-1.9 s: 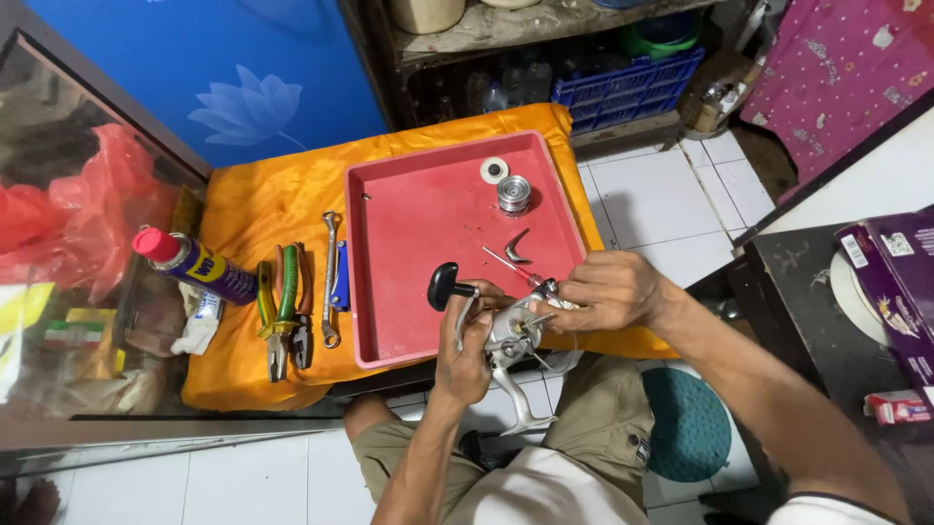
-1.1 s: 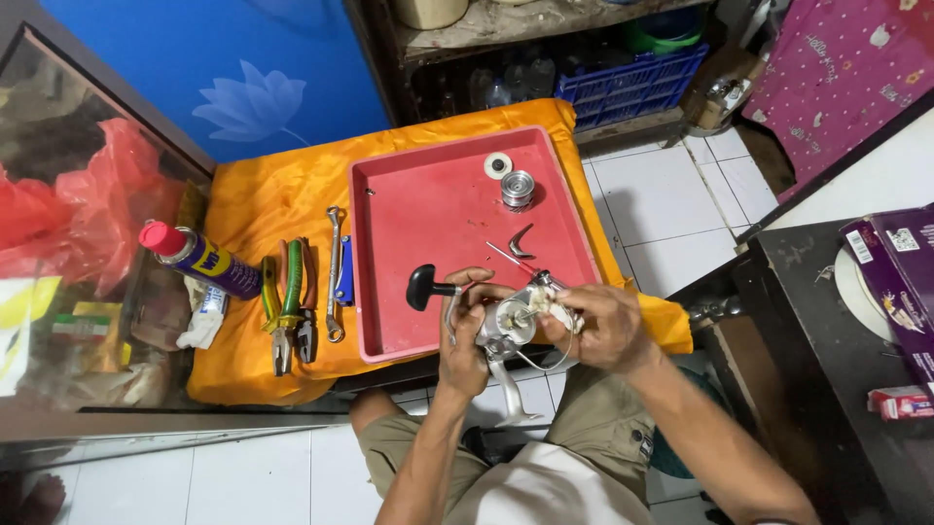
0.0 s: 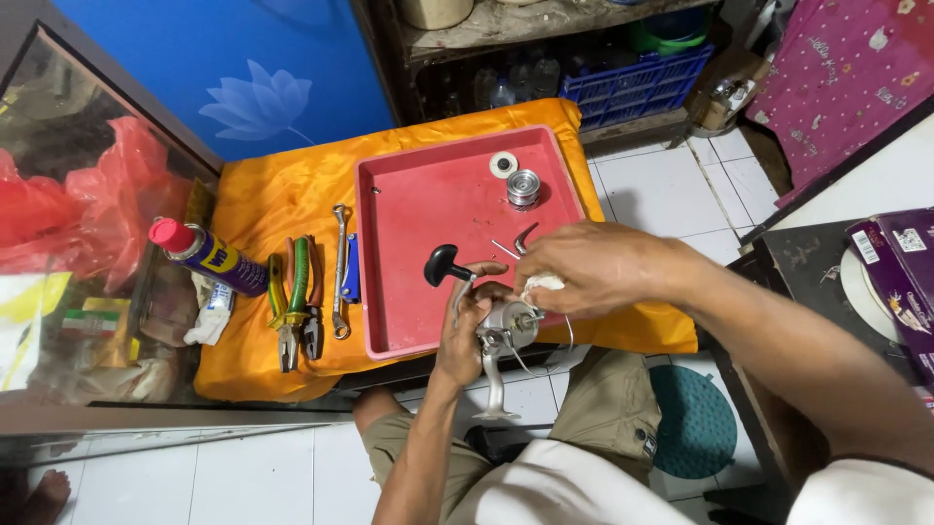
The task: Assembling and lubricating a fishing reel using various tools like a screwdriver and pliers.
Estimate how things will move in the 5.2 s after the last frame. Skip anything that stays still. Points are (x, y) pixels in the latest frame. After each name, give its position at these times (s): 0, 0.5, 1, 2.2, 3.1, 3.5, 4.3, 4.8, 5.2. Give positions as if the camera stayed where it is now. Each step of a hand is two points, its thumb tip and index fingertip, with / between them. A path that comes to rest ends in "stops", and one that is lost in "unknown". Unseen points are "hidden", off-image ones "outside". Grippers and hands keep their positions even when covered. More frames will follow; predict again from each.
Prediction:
silver spinning fishing reel: (506, 325) (502, 319) (470, 301) (463, 302) (465, 319) (464, 320) (467, 324) (471, 322) (478, 322)
small white wiping rag: (541, 286) (531, 265) (569, 290) hidden (513, 324) (523, 319) (517, 333) (524, 313) (522, 323)
left hand: (485, 301)/(500, 262) (477, 288)/(507, 282) (412, 296)/(476, 280) (401, 295)/(473, 273) (442, 386)/(453, 278) (477, 373)/(473, 266) (470, 368)/(474, 269) (475, 364)/(477, 278) (484, 357)/(481, 276)
right hand: (536, 294)/(528, 297) (519, 275)/(509, 285) (554, 287)/(546, 268) (819, 455)/(774, 457) (490, 340)/(486, 299) (523, 320)/(523, 289) (497, 326)/(495, 316) (505, 305)/(512, 299) (505, 302)/(511, 298)

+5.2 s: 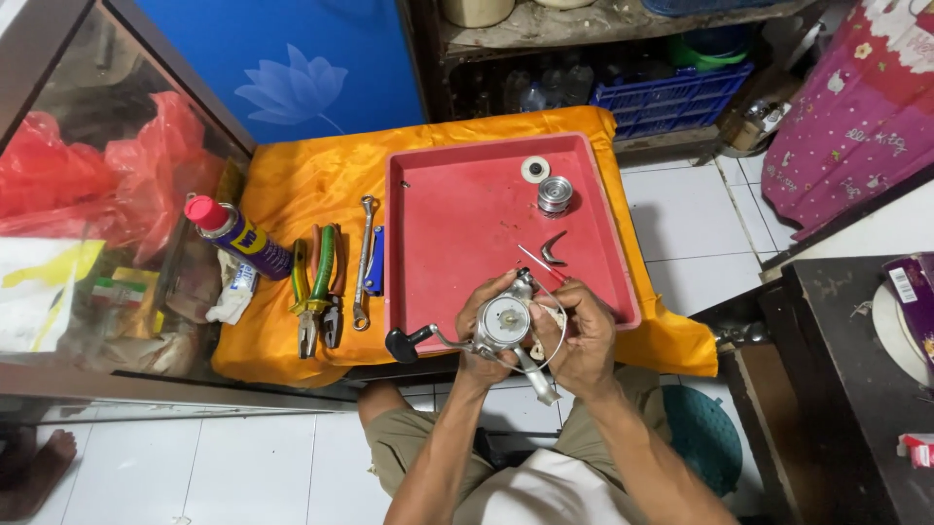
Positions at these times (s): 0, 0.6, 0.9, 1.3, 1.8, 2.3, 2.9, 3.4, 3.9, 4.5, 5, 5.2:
silver spinning fishing reel: (504, 324) (510, 327) (508, 334) (513, 337) (517, 326) (524, 315) (528, 307) (488, 274) (502, 291) (499, 287) (492, 279) (477, 273)
small white wiping rag: (549, 328) (555, 319) (551, 332) (538, 291) (556, 334) hidden hidden (558, 318) (553, 302) (578, 267) (546, 250) (515, 283)
left hand: (508, 359)/(509, 277) (533, 360)/(521, 277) (527, 376)/(506, 284) (519, 343)/(503, 302) (491, 310)/(511, 292) (497, 299)/(524, 281) (482, 305)/(535, 282) (495, 270)/(474, 255) (557, 319)/(510, 257) (451, 315)/(521, 279) (453, 302)/(491, 265) (437, 297)/(485, 244)
right hand: (533, 305)/(539, 302) (529, 302)/(538, 293) (538, 308)/(542, 301) (554, 285)/(544, 280) (548, 377)/(545, 325) (563, 355)/(547, 324) (564, 329)/(554, 318) (601, 296)/(552, 292) (587, 276)/(564, 302) (599, 257)/(566, 245) (529, 314)/(525, 254) (520, 319)/(503, 293)

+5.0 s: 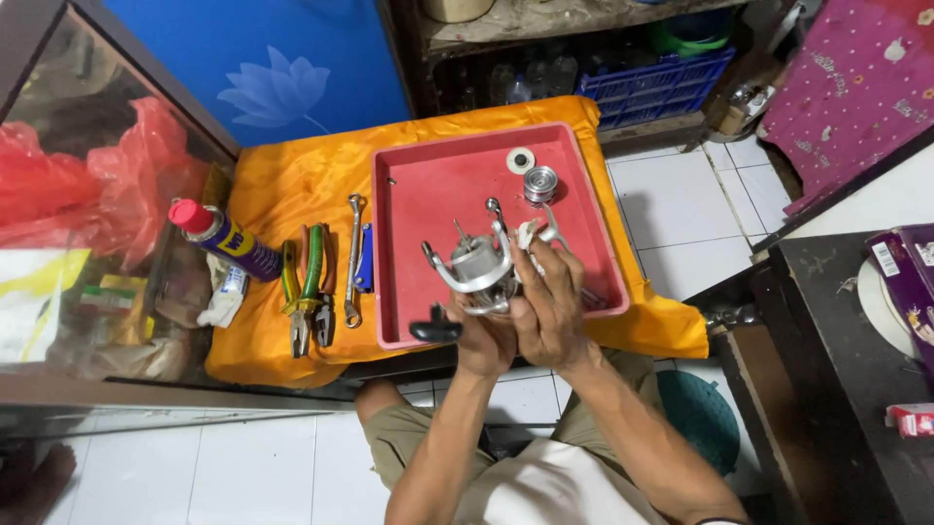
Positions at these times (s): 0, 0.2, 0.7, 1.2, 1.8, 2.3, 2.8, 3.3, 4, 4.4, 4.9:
silver spinning fishing reel: (480, 273) (464, 266) (466, 265) (467, 257) (481, 265) (475, 265) (472, 265) (471, 261) (476, 257) (472, 254) (462, 254)
small white wiping rag: (528, 239) (501, 274) (512, 250) (510, 251) (516, 301) (501, 314) (497, 293) (501, 281) (508, 281) (515, 282) (509, 269)
left hand: (442, 297)/(479, 259) (425, 292)/(471, 238) (448, 297)/(480, 231) (483, 277)/(498, 229) (434, 278)/(494, 225) (435, 277)/(492, 234) (437, 276)/(483, 236) (439, 284)/(489, 235) (454, 284)/(479, 238) (443, 272)/(470, 233) (413, 260)/(464, 220)
right hand: (515, 303)/(508, 244) (507, 310)/(489, 284) (509, 267)/(507, 248) (494, 283)/(497, 250) (506, 281)/(518, 272) (501, 298)/(501, 287) (495, 308)/(485, 296) (498, 302)/(493, 292) (504, 293)/(507, 286) (494, 289)/(509, 276) (496, 295)/(507, 264)

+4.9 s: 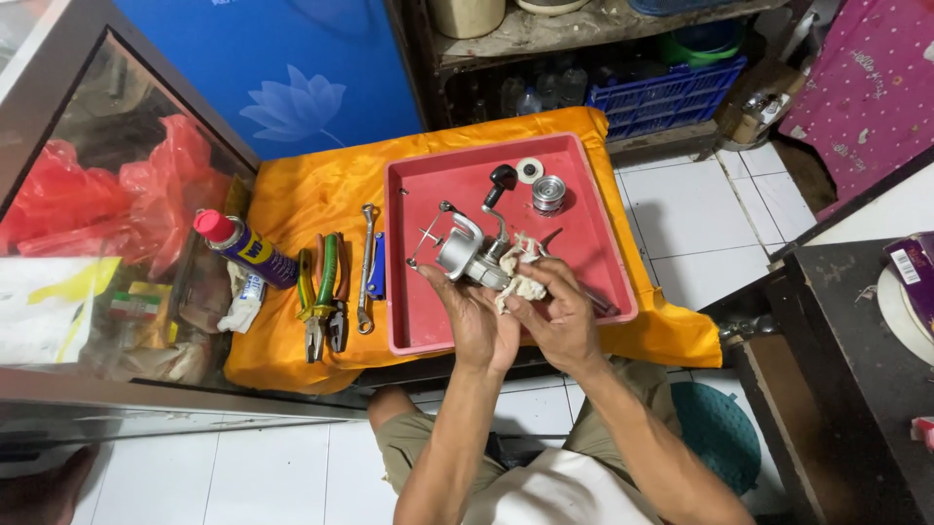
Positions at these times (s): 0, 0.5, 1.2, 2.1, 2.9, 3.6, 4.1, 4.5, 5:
silver spinning fishing reel: (473, 260) (461, 256) (457, 257) (463, 264) (458, 289) (458, 294) (455, 291) (454, 291) (465, 284)
small white wiping rag: (520, 274) (521, 283) (493, 282) (533, 288) (511, 309) (516, 304) (513, 321) (518, 314) (527, 307)
left hand: (425, 265)/(475, 227) (415, 266)/(472, 229) (425, 270)/(465, 231) (408, 261)/(470, 229) (404, 285)/(465, 273) (403, 287)/(467, 283) (406, 281)/(463, 280) (405, 287)/(459, 283) (417, 273)/(472, 268)
right hand: (507, 300)/(518, 269) (526, 285)/(519, 274) (486, 294)/(485, 283) (517, 284)/(519, 270) (490, 309)/(491, 296) (496, 303)/(497, 290) (494, 318)/(489, 310) (496, 304)/(490, 301) (503, 299)/(499, 288)

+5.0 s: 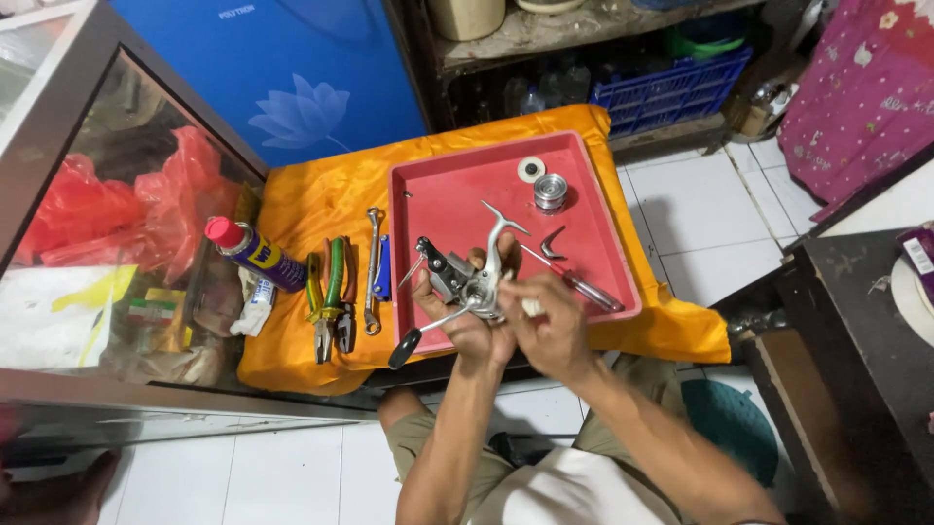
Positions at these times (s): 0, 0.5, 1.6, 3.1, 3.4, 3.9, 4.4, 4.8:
silver spinning fishing reel: (467, 284) (487, 266) (497, 264) (485, 296) (474, 294) (470, 298) (467, 294) (476, 305)
small white wiping rag: (528, 306) (530, 292) (543, 299) (544, 299) (527, 283) (502, 268) (480, 259) (481, 271)
left hand: (420, 275)/(474, 269) (446, 266)/(487, 229) (467, 273)/(499, 251) (474, 313)/(495, 283) (428, 278)/(503, 291) (473, 306)/(491, 301) (476, 308)/(484, 296) (500, 329)/(479, 293)
right hand: (505, 298)/(501, 288) (494, 292)/(513, 260) (511, 295)/(525, 267) (505, 300)/(520, 267) (522, 295)/(516, 261) (496, 291)/(478, 265) (485, 345)/(479, 271) (500, 330)/(486, 275)

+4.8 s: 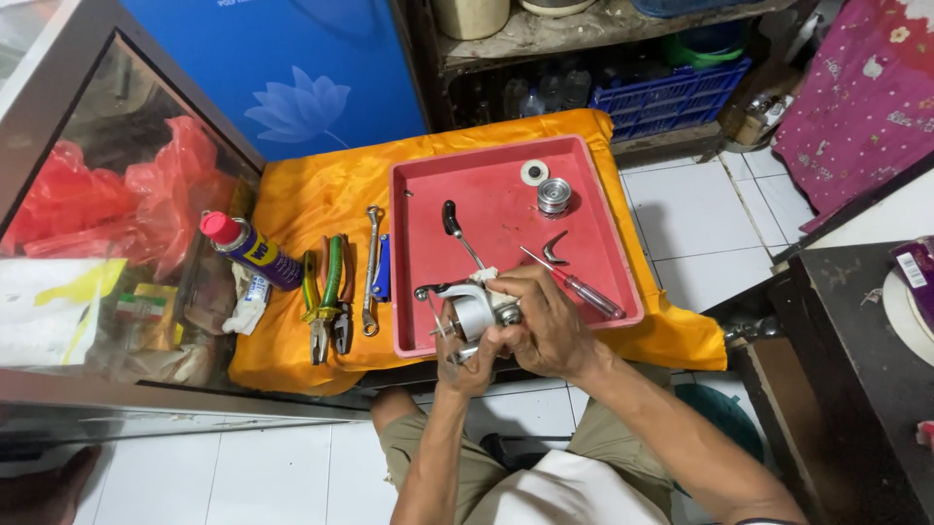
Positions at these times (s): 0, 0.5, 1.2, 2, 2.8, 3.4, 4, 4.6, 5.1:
silver spinning fishing reel: (479, 309) (450, 328) (465, 343) (476, 345) (463, 347) (467, 332) (470, 329) (471, 348) (471, 349)
small white wiping rag: (486, 276) (571, 320) (501, 331) (525, 295) (488, 349) (494, 344) (490, 323) (550, 309) (506, 319)
left hand: (502, 334)/(481, 297) (457, 364)/(462, 294) (492, 373)/(459, 307) (510, 367)/(470, 311) (489, 375)/(458, 323) (483, 355)/(484, 316) (514, 345)/(497, 322) (457, 383)/(493, 317) (464, 387)/(465, 305)
right hand: (505, 336)/(490, 279) (570, 281)/(577, 309) (519, 319)/(491, 310) (523, 289)/(506, 269) (482, 348)/(464, 332) (496, 334)/(472, 318) (493, 330)/(466, 283) (568, 284)/(549, 276) (505, 312)/(482, 288)

